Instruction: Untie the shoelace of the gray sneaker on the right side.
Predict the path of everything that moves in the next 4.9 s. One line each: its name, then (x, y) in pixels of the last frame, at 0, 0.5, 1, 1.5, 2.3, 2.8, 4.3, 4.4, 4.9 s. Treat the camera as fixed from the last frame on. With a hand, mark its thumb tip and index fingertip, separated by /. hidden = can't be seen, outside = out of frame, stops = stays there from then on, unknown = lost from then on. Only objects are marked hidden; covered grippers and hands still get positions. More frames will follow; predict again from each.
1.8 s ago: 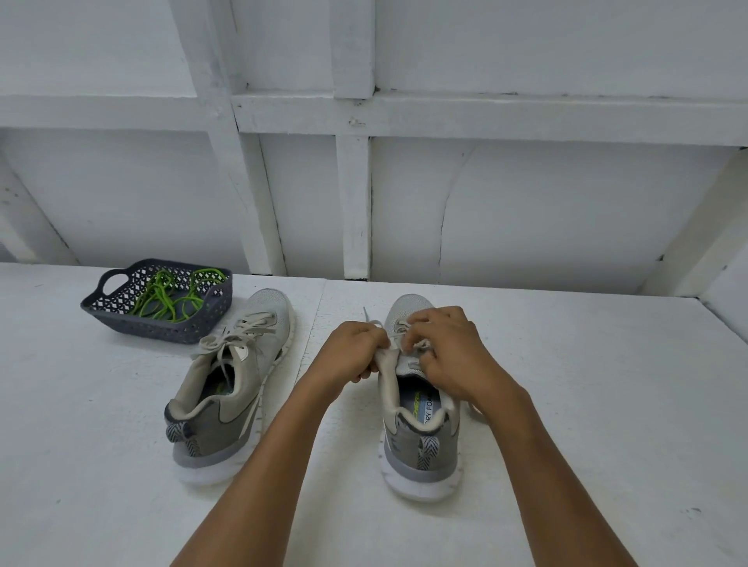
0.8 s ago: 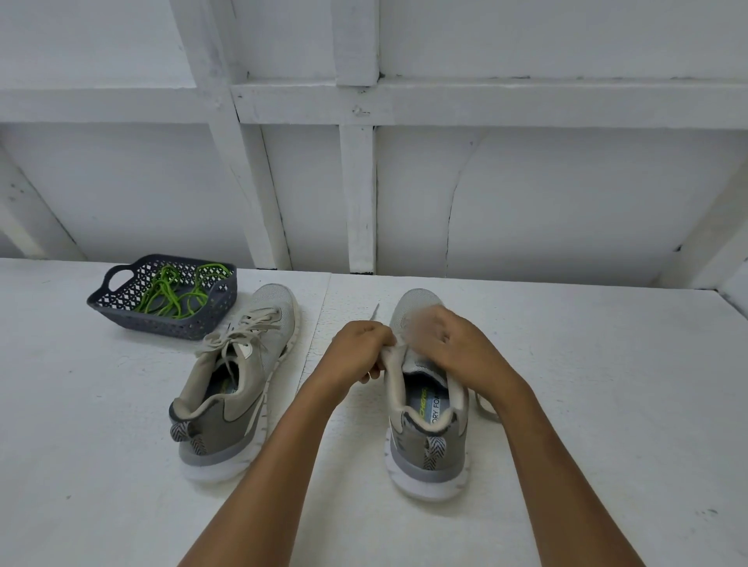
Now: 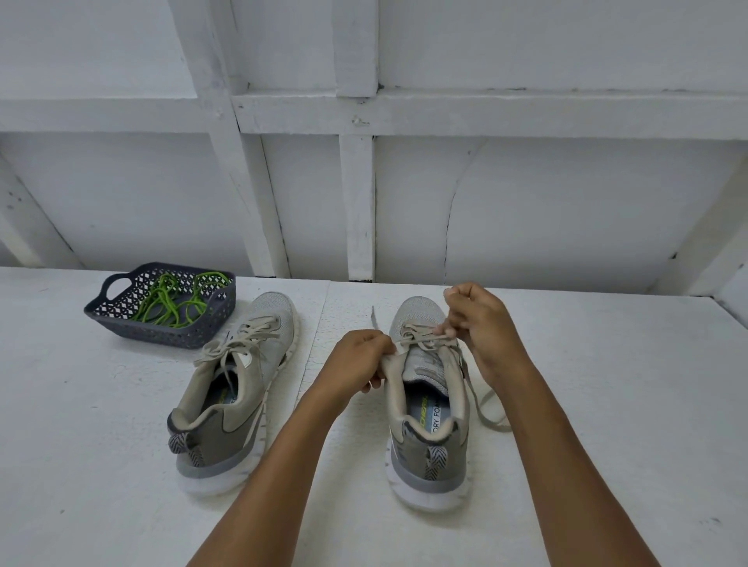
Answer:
beige shoelace: (429, 339) (413, 337) (441, 344) (441, 347) (426, 340) (443, 350) (417, 338) (420, 337) (410, 337)
left hand: (389, 347)/(387, 360) (385, 348)/(384, 361) (391, 345)/(389, 360) (426, 344)/(436, 337) (392, 319)/(391, 312) (434, 341)/(431, 334) (402, 290)/(410, 299) (418, 310)/(411, 319) (368, 319)/(364, 311)
right hand: (443, 296)/(447, 306) (416, 320)/(415, 331) (457, 296)/(470, 317) (447, 344)/(452, 356) (453, 348)/(458, 361) (450, 343)/(456, 360) (455, 350)/(454, 361) (453, 350)/(455, 361) (439, 345)/(455, 358)

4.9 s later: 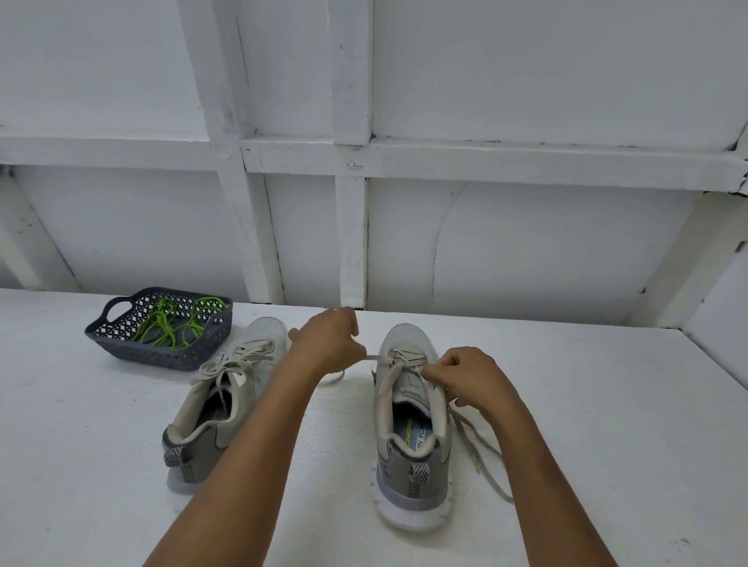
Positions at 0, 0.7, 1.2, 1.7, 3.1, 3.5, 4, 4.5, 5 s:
beige shoelace: (397, 361) (408, 360) (408, 360) (396, 361) (405, 358) (405, 354) (398, 358) (430, 370) (423, 362)
left hand: (357, 343)/(354, 335) (387, 362)/(373, 368) (370, 367)/(359, 381) (379, 365)/(368, 377) (384, 366)/(373, 379) (381, 368)/(371, 380) (380, 368)/(373, 381) (385, 363)/(376, 369) (408, 364)/(421, 361)
right hand: (424, 368)/(438, 381) (436, 371)/(446, 377) (449, 373)/(433, 353) (416, 383)/(401, 374) (409, 338)/(406, 347) (413, 328)/(410, 337) (400, 363)/(403, 372) (448, 343)/(459, 340) (426, 363)/(442, 369)

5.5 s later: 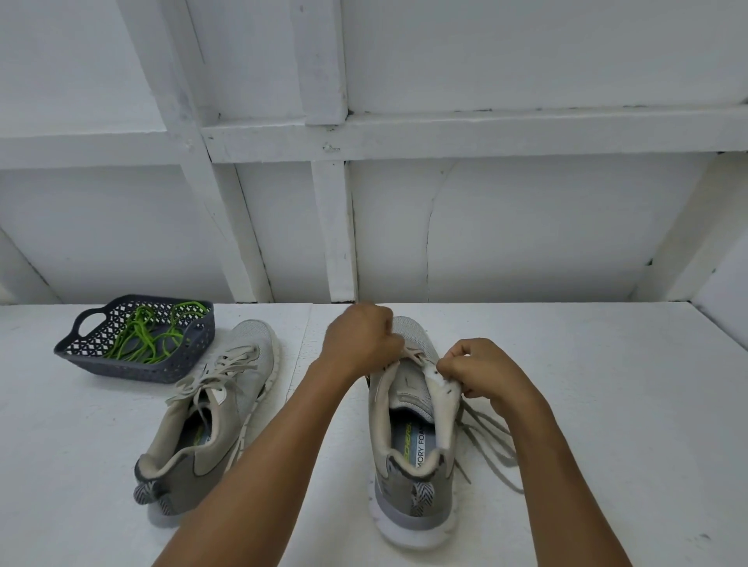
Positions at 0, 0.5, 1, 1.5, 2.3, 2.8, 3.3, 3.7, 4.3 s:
beige shoelace: (414, 355) (416, 359) (414, 351) (420, 361) (406, 358) (397, 354) (396, 355) (395, 353) (372, 354)
left hand: (390, 334)/(383, 339) (415, 358)/(413, 353) (405, 319)/(412, 329) (411, 363)/(414, 362) (400, 356)/(385, 366) (384, 352)/(375, 371) (384, 361)/(386, 353) (379, 328)/(383, 334) (361, 306)/(362, 309)
right hand: (441, 371)/(446, 368) (431, 367)/(440, 367) (434, 366)/(445, 367) (431, 365)/(443, 368) (430, 362)/(441, 365) (427, 361)/(440, 365) (418, 364)/(430, 368) (420, 366)/(430, 371) (434, 367)/(438, 370)

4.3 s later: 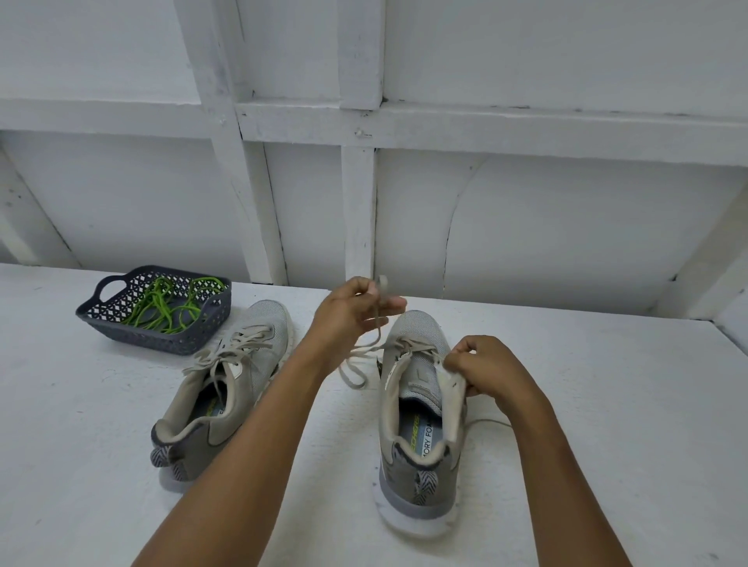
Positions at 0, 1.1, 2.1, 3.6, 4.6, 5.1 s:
beige shoelace: (388, 344) (409, 347) (416, 342) (428, 349) (409, 346) (435, 354)
left hand: (381, 295)/(382, 297) (391, 340)/(380, 340) (394, 344)/(382, 345) stops
right hand: (448, 363)/(452, 366) (448, 350)/(412, 354) (416, 351)/(433, 350) (432, 318)/(441, 326) (410, 352)/(406, 359) (441, 310)/(451, 323)

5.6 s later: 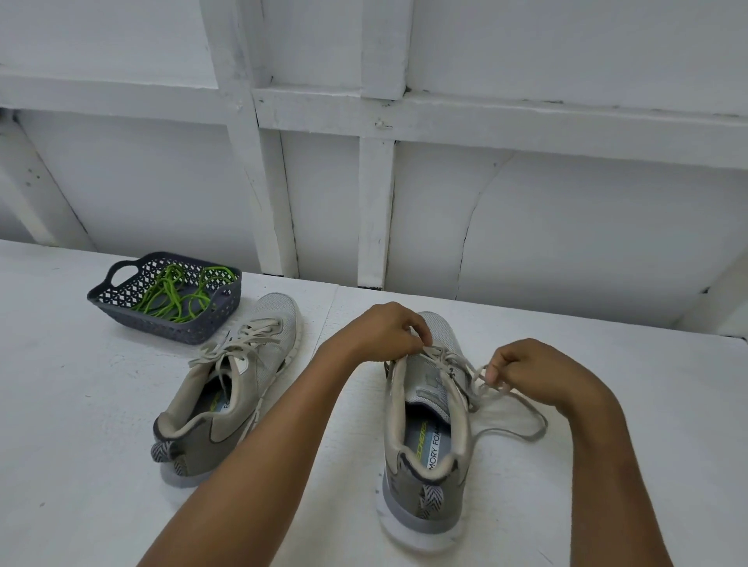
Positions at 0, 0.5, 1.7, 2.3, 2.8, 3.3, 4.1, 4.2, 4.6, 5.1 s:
beige shoelace: (458, 366) (478, 405) (490, 417) (424, 339) (446, 345) (424, 347) (430, 342) (424, 338) (398, 343) (414, 345)
left hand: (415, 340)/(429, 344) (432, 353)/(436, 353) (437, 342)/(440, 341) (417, 282)/(419, 285) (434, 338)/(439, 343) (439, 317)/(433, 317) (433, 318)/(434, 323) (426, 292)/(428, 298) (398, 288)/(399, 290) (404, 336)/(404, 336)
right hand: (505, 378)/(487, 387) (436, 359)/(450, 370) (462, 367)/(469, 373) (455, 360)/(468, 372) (455, 360)/(471, 372) (453, 362)/(467, 373) (454, 362)/(467, 373) (454, 363)/(467, 373) (453, 364)/(468, 374) (423, 362)/(416, 331)

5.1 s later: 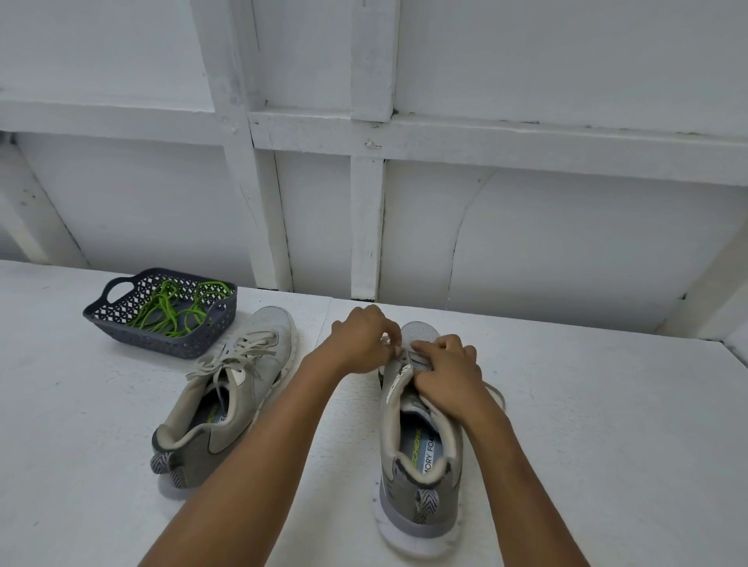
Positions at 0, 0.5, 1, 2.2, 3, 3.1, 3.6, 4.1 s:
beige shoelace: (408, 354) (371, 349) (393, 346) (375, 360) (390, 362) (391, 357) (365, 350) (344, 376)
left hand: (398, 345)/(397, 346) (362, 298)/(363, 301) (378, 323)/(385, 329) (382, 345)/(382, 349) (396, 359)/(391, 354) (386, 346)/(385, 351) (331, 329)/(332, 321) (374, 311)/(377, 317)
right hand: (417, 371)/(409, 341) (413, 369)/(410, 341) (417, 369)/(412, 339) (418, 367)/(412, 338) (419, 366)/(413, 339) (419, 366)/(413, 339) (429, 359)/(417, 340) (391, 328)/(382, 317)

